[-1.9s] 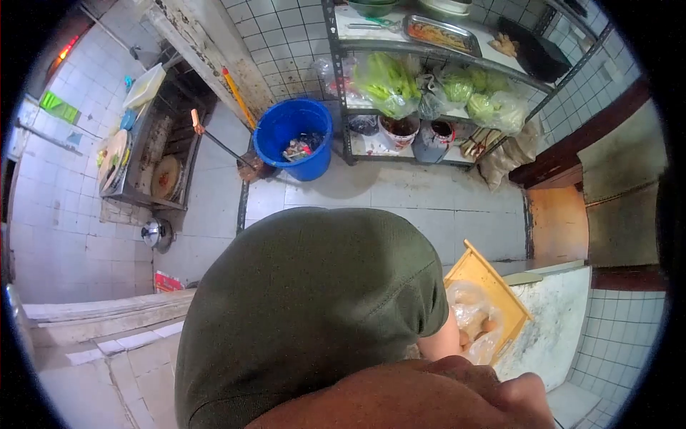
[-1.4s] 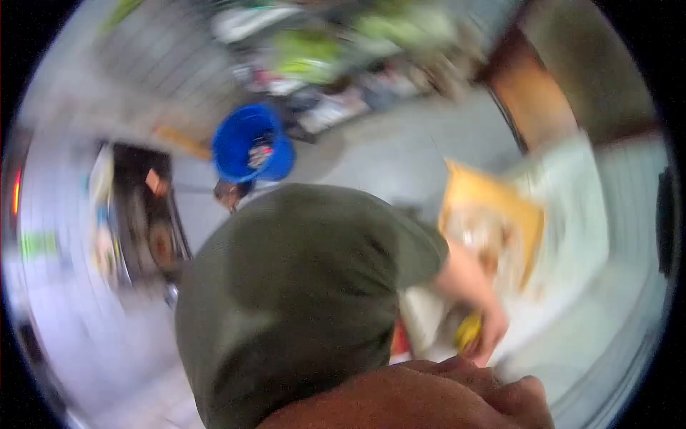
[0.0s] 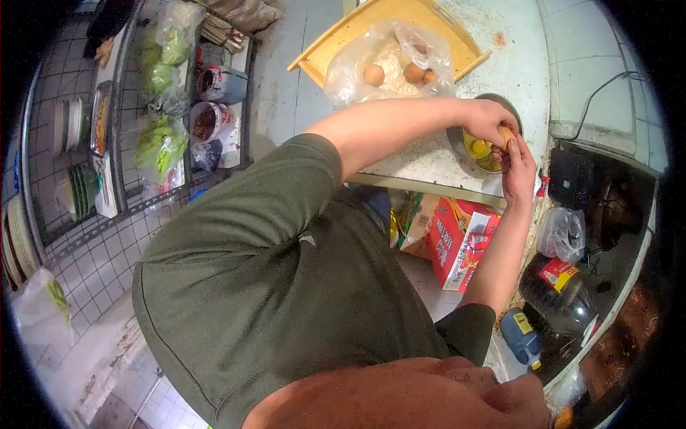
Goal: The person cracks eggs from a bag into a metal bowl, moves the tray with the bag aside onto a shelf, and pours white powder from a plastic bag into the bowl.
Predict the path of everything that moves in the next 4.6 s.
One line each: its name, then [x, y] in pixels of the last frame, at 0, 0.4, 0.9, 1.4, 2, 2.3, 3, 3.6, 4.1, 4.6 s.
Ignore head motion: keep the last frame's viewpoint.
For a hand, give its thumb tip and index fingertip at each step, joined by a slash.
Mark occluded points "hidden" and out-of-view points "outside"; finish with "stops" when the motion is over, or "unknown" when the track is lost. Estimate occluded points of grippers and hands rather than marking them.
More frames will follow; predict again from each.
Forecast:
brown egg: [506, 136] [507, 137] [507, 140] [516, 130] [516, 138] [513, 136] [489, 135] [184, 210] hidden hidden
left hand: [504, 146]/[512, 133] [503, 146]/[513, 135] [496, 136]/[507, 132] [504, 122]/[515, 113] [502, 124]/[515, 118] [500, 124]/[515, 116] [492, 147]/[495, 130] [194, 214]/[186, 210] [199, 241]/[191, 247] [230, 196]/[222, 193]
right hand: [513, 139]/[507, 129] [509, 138]/[508, 129] [510, 149]/[514, 132] [517, 144]/[525, 126] [517, 150]/[526, 135] [515, 149]/[520, 133] [509, 141]/[491, 122] [224, 178]/[230, 160] [268, 173]/[275, 156] [393, 68]/[391, 66]

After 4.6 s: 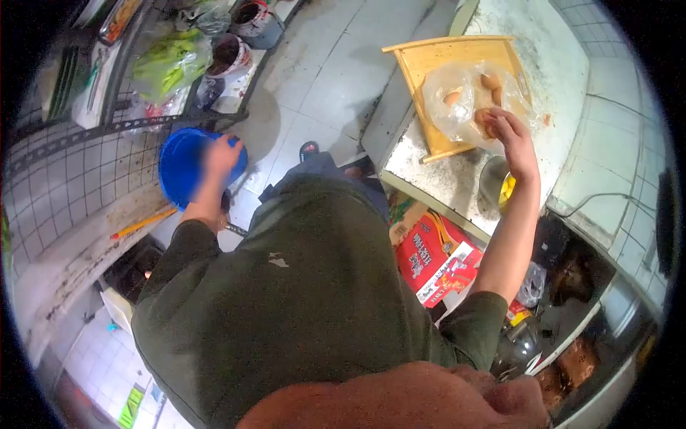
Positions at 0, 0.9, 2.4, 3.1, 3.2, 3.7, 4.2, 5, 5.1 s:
clear plastic bag of eggs: [476, 102] [476, 101] [481, 102] [478, 104] [479, 104] [499, 112] stops
brown egg: hidden hidden hidden [469, 121] [480, 115] [520, 212] [470, 234] [473, 235] [477, 239]
left hand: [239, 146]/[228, 140] [244, 149]/[234, 144] [237, 148]/[227, 147] [241, 143]/[230, 141] [243, 141]/[232, 139] [308, 81]/[299, 70] [416, 81]/[419, 65] [460, 120]/[470, 105] [463, 123]/[474, 110]
right hand: [499, 119]/[491, 113] [452, 108]/[453, 96] [506, 136]/[503, 129] [453, 98]/[455, 91] [480, 95]/[475, 90] [530, 225]/[528, 199] [468, 228]/[476, 232] [471, 231]/[480, 237] [475, 234]/[482, 238]

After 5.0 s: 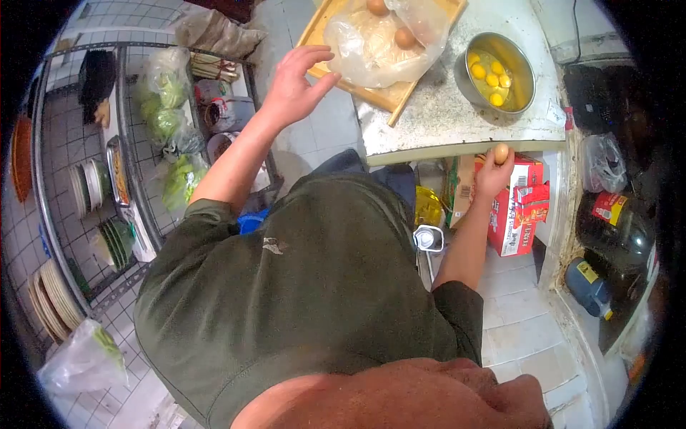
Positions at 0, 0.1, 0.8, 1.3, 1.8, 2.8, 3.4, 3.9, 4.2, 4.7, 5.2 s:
brown egg: [501, 153] [506, 155] [538, 116] [527, 79] [526, 68] [524, 68] [530, 71] [524, 64] [459, 52] [217, 260] hidden
left hand: [334, 77]/[330, 56] [338, 76]/[335, 56] [514, 90]/[527, 76] [526, 83]/[534, 71] [525, 73]/[525, 64] [509, 57]/[519, 46] [508, 52]/[509, 37] [519, 63]/[520, 52] [470, 67]/[462, 47] [220, 256]/[207, 254] [266, 278]/[270, 281]
right hand: [494, 151]/[509, 149] [499, 151]/[512, 149] [552, 121]/[533, 104] [541, 77]/[522, 68] [524, 66]/[516, 63] [524, 77]/[527, 59] [524, 73]/[531, 55] [520, 74]/[528, 57] [462, 69]/[469, 37] [230, 240]/[206, 225] [221, 190]/[216, 194]

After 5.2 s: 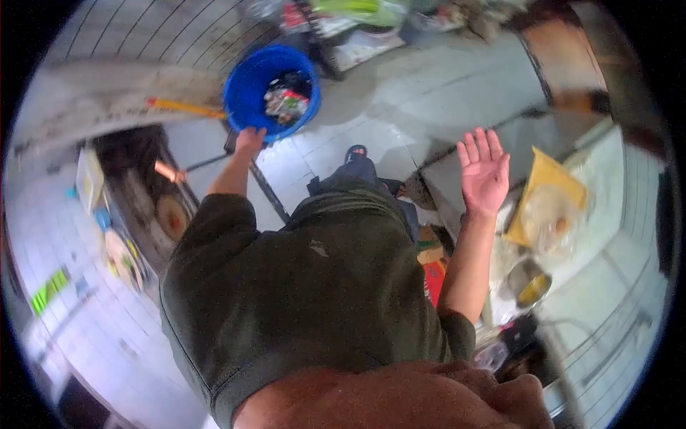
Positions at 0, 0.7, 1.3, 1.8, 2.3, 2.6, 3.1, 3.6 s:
wooden tray: [548, 206] [548, 206] [545, 206] [544, 202] [572, 237] [566, 302] outside outside
clear plastic bag of eggs: [553, 220] [553, 220] [553, 220] [554, 223] [576, 272] [569, 354] outside hidden
left hand: [264, 129]/[256, 132] [520, 210]/[533, 191] [548, 170]/[538, 156] [552, 164]/[545, 163] [599, 203]/[593, 204] [607, 282]/[600, 282] outside unknown
right hand: [510, 155]/[491, 132] [472, 320]/[474, 304] [502, 246]/[500, 247] [520, 234]/[521, 237] [525, 268]/[529, 276] [526, 357]/[525, 364] outside outside

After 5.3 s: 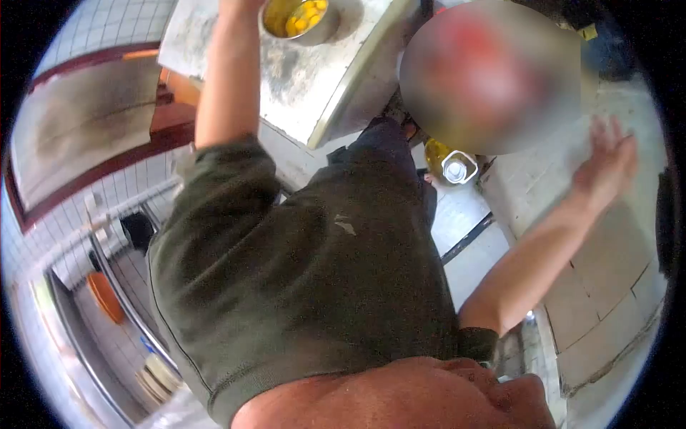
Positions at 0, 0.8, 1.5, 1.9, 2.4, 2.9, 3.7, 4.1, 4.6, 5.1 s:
left hand: outside [256, 148]/[253, 148] [242, 113]/[241, 116] [248, 94]/[245, 95] [248, 61]/[244, 63] [260, 59]/[254, 60] [266, 51]/[261, 52] [266, 55]/[261, 55] [262, 60]/[258, 61] [268, 59]/[264, 60]
right hand: [617, 141]/[617, 138] [479, 117]/[488, 114] outside unknown

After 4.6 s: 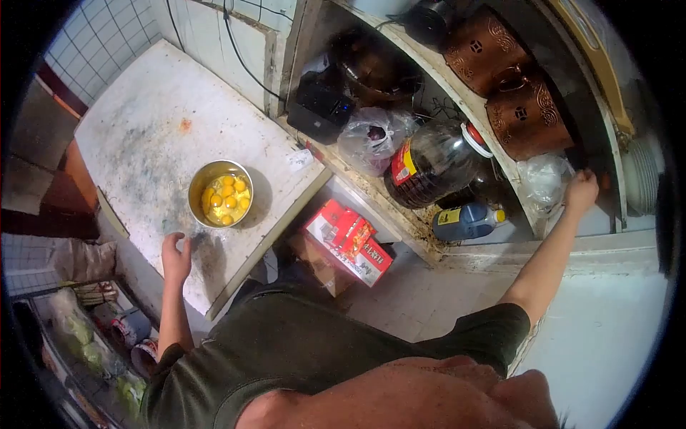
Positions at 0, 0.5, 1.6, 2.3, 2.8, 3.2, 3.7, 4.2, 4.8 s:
metal bowl: [221, 194] [221, 194] [221, 194] [221, 196] [226, 198] [257, 202] [314, 216] [396, 215] [395, 220]
plastic bag of white powder: [544, 180] [541, 182] [533, 180] [531, 177] [535, 179] [536, 177] [543, 180] stops
small white scoop: hidden hidden hidden hidden hidden hidden [562, 168] [572, 172] [419, 214]
left hand: [187, 240]/[182, 237] [190, 238]/[185, 235] [191, 237]/[194, 243] [209, 212]/[210, 218] [215, 219]/[222, 221] [239, 220]/[242, 217] [289, 226]/[291, 217] [366, 221]/[368, 226] [373, 221]/[371, 229]
right hand: [577, 171]/[581, 172] [553, 164]/[552, 163] [521, 157]/[521, 155] [515, 168]/[512, 167] [533, 164]/[528, 162] [551, 161]/[545, 158] [569, 160]/[563, 155] [578, 166]/[573, 158] [423, 195]/[421, 187]

